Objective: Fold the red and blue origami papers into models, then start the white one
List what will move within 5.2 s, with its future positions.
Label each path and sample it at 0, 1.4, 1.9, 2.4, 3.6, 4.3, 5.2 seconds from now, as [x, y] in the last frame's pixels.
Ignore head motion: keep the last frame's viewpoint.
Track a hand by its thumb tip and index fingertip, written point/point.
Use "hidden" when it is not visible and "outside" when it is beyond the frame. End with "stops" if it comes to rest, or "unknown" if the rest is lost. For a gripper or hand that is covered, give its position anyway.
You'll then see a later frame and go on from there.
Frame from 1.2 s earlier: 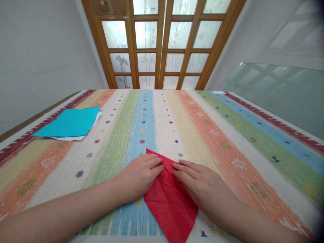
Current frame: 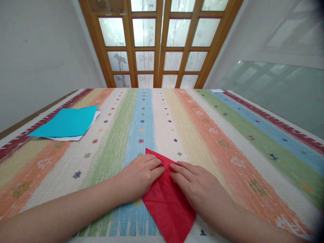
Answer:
red origami paper: [169, 197] [163, 206] [160, 207] [160, 206] [159, 207] [163, 202] [187, 199]
right hand: [180, 180]/[173, 177] [179, 176]/[171, 170] [179, 183]/[167, 177] [180, 177]/[167, 166] [175, 214]/[164, 177] [192, 181]/[170, 164] [183, 170]/[170, 165]

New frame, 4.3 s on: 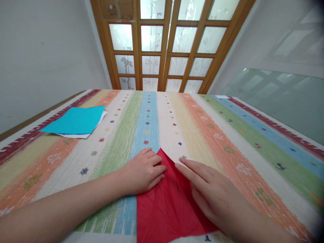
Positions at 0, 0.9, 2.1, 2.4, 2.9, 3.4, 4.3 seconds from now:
red origami paper: [168, 204] [192, 203] stops
left hand: [164, 176]/[166, 171] [168, 180]/[172, 172] [171, 184]/[173, 173] [170, 182]/[173, 173] [169, 181]/[173, 169] [169, 181]/[173, 168] [166, 181]/[162, 167]
right hand: [198, 185]/[176, 166] [188, 174]/[175, 168] [181, 177]/[179, 174] stops

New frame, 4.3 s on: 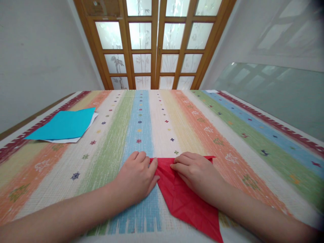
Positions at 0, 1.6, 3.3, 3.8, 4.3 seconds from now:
red origami paper: [183, 196] [183, 193] [190, 191] [184, 160] [177, 156]
left hand: [159, 177]/[155, 163] [158, 175]/[167, 166] [158, 175]/[166, 165] [159, 175]/[162, 175] [161, 182]/[165, 178]
right hand: [175, 169]/[173, 170] [186, 169]/[182, 171] [215, 147]/[214, 151] [180, 207]/[165, 194] [183, 177]/[172, 178]

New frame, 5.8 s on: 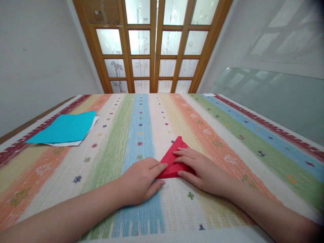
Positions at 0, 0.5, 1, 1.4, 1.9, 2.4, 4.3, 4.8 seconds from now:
red origami paper: [173, 160] [178, 165] [177, 161] [175, 160] [175, 157] [176, 157] [184, 164] [179, 164]
left hand: [164, 184]/[169, 169] [162, 180]/[167, 177] [162, 179]/[166, 177] [160, 176]/[168, 176] [163, 182]/[172, 178] [165, 190]/[172, 182] [151, 190]/[145, 192] [160, 172]/[161, 165]
right hand: [180, 173]/[174, 163] [185, 196]/[180, 195] [185, 177]/[178, 175] [184, 168]/[175, 170] [180, 180]/[171, 182] [185, 188]/[175, 187] unknown

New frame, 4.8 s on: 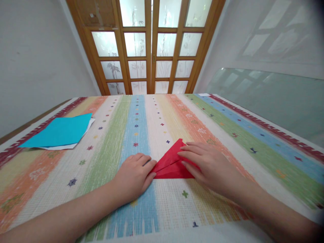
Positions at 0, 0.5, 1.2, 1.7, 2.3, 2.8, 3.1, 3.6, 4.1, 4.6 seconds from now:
red origami paper: [173, 163] [165, 162] [168, 162] [168, 157] [171, 153] [172, 153] [173, 154] [175, 164] [169, 173] [169, 173]
left hand: [154, 172]/[156, 165] [154, 170]/[158, 163] [157, 179]/[162, 172] [159, 181]/[161, 172] [156, 173]/[162, 171] [158, 176]/[161, 170] [157, 172]/[159, 170] [159, 179]/[164, 175] [158, 174]/[165, 171] [157, 175]/[161, 170]
right hand: [186, 161]/[178, 158] [173, 167]/[163, 153] [175, 174]/[164, 162] [176, 174]/[164, 170] [178, 172]/[162, 166] [175, 168]/[164, 163] [171, 175]/[161, 166] [179, 171]/[170, 168] [175, 170]/[167, 169] [173, 176]/[166, 169]

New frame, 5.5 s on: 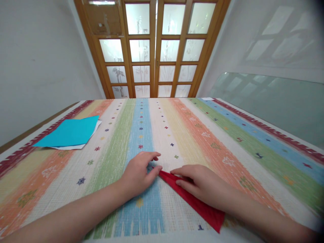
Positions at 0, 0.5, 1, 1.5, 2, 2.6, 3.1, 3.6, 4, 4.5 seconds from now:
red origami paper: [195, 200] [192, 201] [190, 203] [187, 204] [181, 189] [175, 170] [161, 156] [161, 156] [161, 156] [166, 167]
left hand: [160, 167]/[161, 156] [163, 160]/[160, 171] [163, 165]/[159, 177] [163, 166]/[161, 169] [149, 147]/[149, 155] [145, 144]/[144, 148] [148, 160]/[154, 157] [152, 162]/[158, 161] [153, 159]/[154, 159] [155, 168]/[159, 169]
right hand: [179, 181]/[170, 179] [175, 176]/[167, 166] [171, 178]/[168, 181] [160, 174]/[167, 186] [163, 173]/[177, 179] [171, 164]/[174, 173] [168, 158]/[165, 156] [167, 160]/[164, 158] [168, 159]/[165, 159] [173, 166]/[178, 170]

